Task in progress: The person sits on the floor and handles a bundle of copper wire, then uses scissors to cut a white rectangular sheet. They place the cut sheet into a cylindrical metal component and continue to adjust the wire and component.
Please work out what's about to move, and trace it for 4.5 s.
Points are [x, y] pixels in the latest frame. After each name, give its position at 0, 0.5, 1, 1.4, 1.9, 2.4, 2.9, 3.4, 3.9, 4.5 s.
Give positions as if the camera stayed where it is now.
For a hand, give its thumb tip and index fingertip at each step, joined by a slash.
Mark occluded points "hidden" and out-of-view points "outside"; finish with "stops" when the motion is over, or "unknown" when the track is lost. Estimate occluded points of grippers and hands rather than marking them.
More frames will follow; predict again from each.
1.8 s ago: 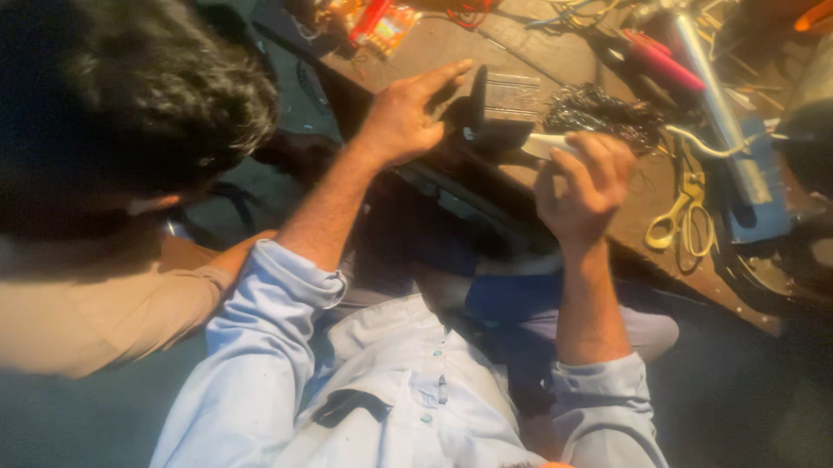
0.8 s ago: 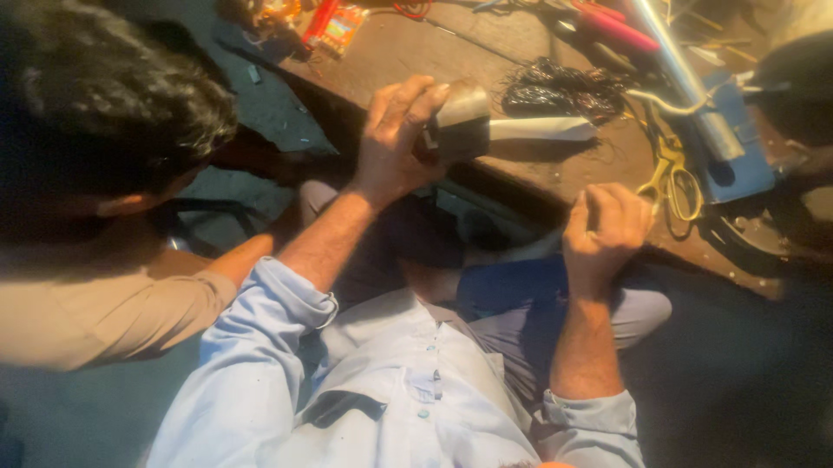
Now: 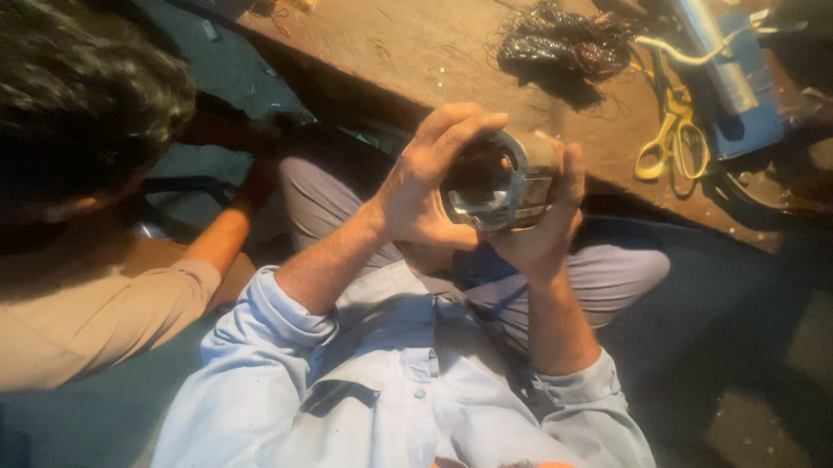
cylindrical metal stator core: [500, 181] [520, 207] [541, 221] [543, 221] [539, 210] [530, 198] [525, 187] [450, 82] [454, 76] [463, 128]
brass-handled scissors: [675, 112] [675, 112] [675, 112] [675, 112] [675, 112] [675, 112] [675, 112] [675, 112] [675, 112] [655, 172]
long white sheet with pointed end: hidden hidden hidden hidden hidden hidden hidden [555, 180] [539, 156] [539, 156]
left hand: [478, 231]/[494, 122] [470, 240]/[475, 172] [494, 238]/[497, 208] [497, 233]/[497, 204] [487, 222]/[490, 198] [463, 219]/[465, 168] [460, 226]/[456, 162] [425, 157]/[389, 97] [449, 134]/[465, 5] [445, 158]/[488, 82]
right hand: [462, 208]/[563, 151] [467, 222]/[577, 195] [485, 226]/[596, 216] [483, 226]/[598, 217] [482, 222]/[589, 205] [478, 219]/[577, 184] [472, 218]/[567, 170] [439, 122]/[486, 31] [634, 139]/[663, 117] [639, 216]/[664, 204]

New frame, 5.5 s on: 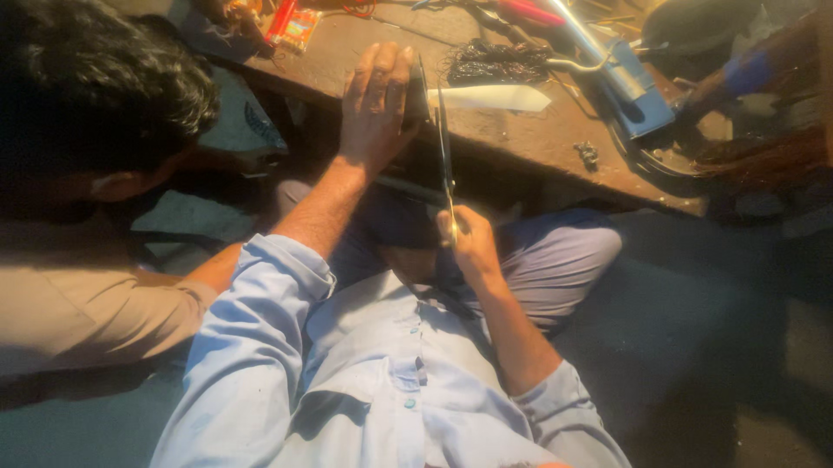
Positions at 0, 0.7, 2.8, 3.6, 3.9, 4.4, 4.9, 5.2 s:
cylindrical metal stator core: [410, 94] [412, 95] hidden [343, 38] [343, 38] [343, 38] [352, 74] [341, 193]
brass-handled scissors: [446, 175] [446, 162] [515, 148] [543, 100] [530, 90] [504, 125] stops
right hand: [441, 215]/[438, 221] [435, 189]/[435, 203] [506, 182]/[529, 179] [569, 140]/[568, 130] [566, 132]/[559, 116] [413, 140]/[408, 30] [377, 117]/[361, 25] [361, 209]/[395, 155]

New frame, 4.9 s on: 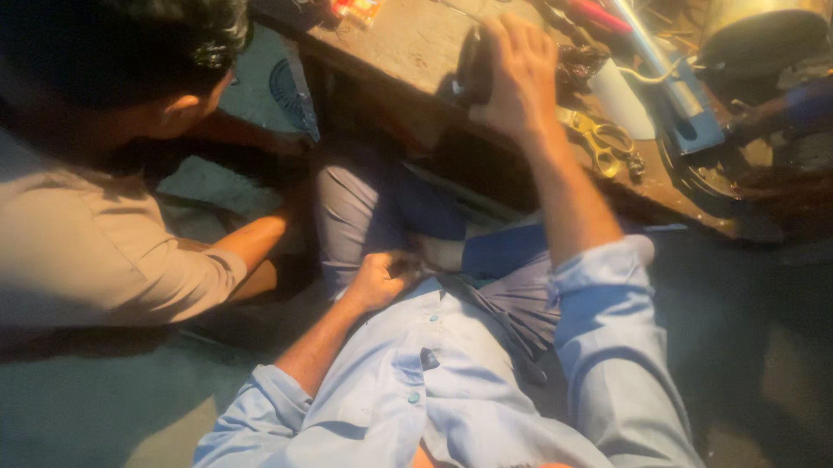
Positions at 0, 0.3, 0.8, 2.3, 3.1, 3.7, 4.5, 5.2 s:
cylindrical metal stator core: [484, 62] [495, 175] [540, 262] [521, 266] [468, 234] [444, 232] [438, 237] [446, 247]
small folded white sheet piece: hidden [486, 189] [476, 269] [474, 268] [486, 253] [458, 258] [453, 260] [468, 277]
left hand: [416, 274]/[418, 263] [415, 235]/[432, 227] [452, 264]/[481, 237] [449, 249]/[479, 235] [451, 250]/[447, 198] [406, 237]/[438, 209] [399, 233]/[442, 220] [415, 255]/[444, 217]
right hand: [470, 106]/[485, 15] [461, 193]/[525, 145] [472, 260]/[561, 247] [466, 274]/[543, 243] [466, 279]/[518, 208] [486, 266]/[492, 239] [476, 261]/[477, 246] [490, 286]/[509, 231]

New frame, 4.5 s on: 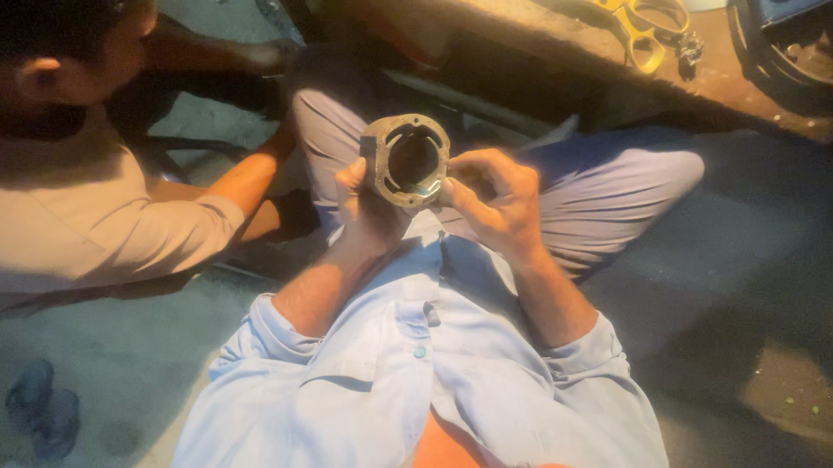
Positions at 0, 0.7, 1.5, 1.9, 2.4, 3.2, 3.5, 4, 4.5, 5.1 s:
cylindrical metal stator core: [406, 160] [412, 171] [460, 171] [458, 141] outside outside outside outside stops
small folded white sheet piece: [428, 186] [441, 205] [421, 165] [417, 136] hidden hidden hidden hidden hidden hidden
left hand: [359, 158]/[415, 139] [369, 184]/[415, 134] [468, 222]/[404, 99] [459, 181]/[399, 69] outside outside outside outside outside [510, 11]/outside
right hand: [444, 186]/[447, 168] [462, 215]/[480, 146] [451, 192]/[514, 141] [428, 169]/[501, 103] outside outside [561, 3]/outside [486, 73]/[492, 66] [466, 104]/[474, 96] [636, 58]/[652, 49]

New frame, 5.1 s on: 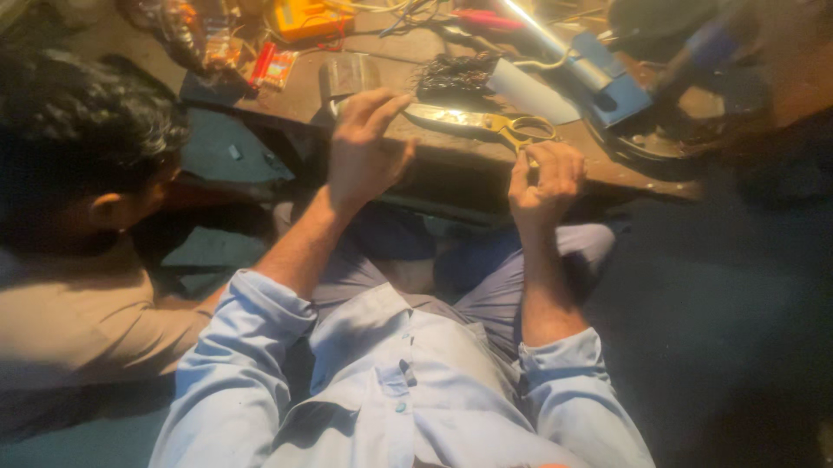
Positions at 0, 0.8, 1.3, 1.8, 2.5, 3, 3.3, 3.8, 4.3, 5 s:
long white sheet with pointed end: [531, 92] [500, 54] [438, 146] [447, 150] [441, 156] [381, 180] [395, 183] [417, 176] [419, 147] [404, 88]
left hand: [413, 137]/[406, 91] [480, 66]/[481, 59] [410, 159]/[405, 154] [412, 152]/[413, 149] [399, 154]/[404, 153] [364, 160]/[363, 152] [381, 153]/[370, 146] [360, 85]/[343, 44] [371, 84]/[364, 61] [376, 84]/[352, 46]
right hand: [520, 156]/[527, 149] [510, 195]/[515, 184] [573, 153]/[589, 144] [551, 153]/[552, 141] [521, 154]/[526, 141] [450, 180]/[458, 163] [386, 188]/[384, 182] [407, 186]/[410, 162] [417, 172]/[413, 138] [368, 121]/[372, 118]

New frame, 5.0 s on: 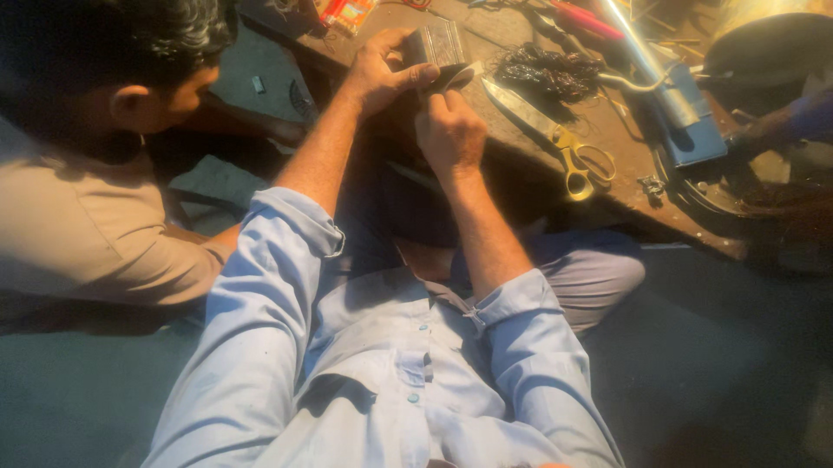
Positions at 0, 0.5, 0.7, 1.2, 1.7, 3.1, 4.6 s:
long white sheet with pointed end: [466, 75] [484, 110] [503, 160] [474, 209] [451, 249] [439, 255] [467, 206]
small folded white sheet piece: [431, 94] [433, 127] [458, 157] [429, 204] [436, 216] [433, 223] [429, 183]
left hand: [448, 68]/[430, 18] [448, 64]/[415, 3] [411, 88]/[394, 67] [435, 198]/[437, 192] [441, 222]/[433, 189] [442, 221]/[437, 225] [435, 180]/[439, 181]
right hand: [425, 103]/[430, 101] [454, 138]/[461, 133] [483, 176]/[486, 170] [464, 235]/[464, 216] [449, 258]/[461, 221] [445, 241]/[436, 241] [575, 196]/[575, 185]

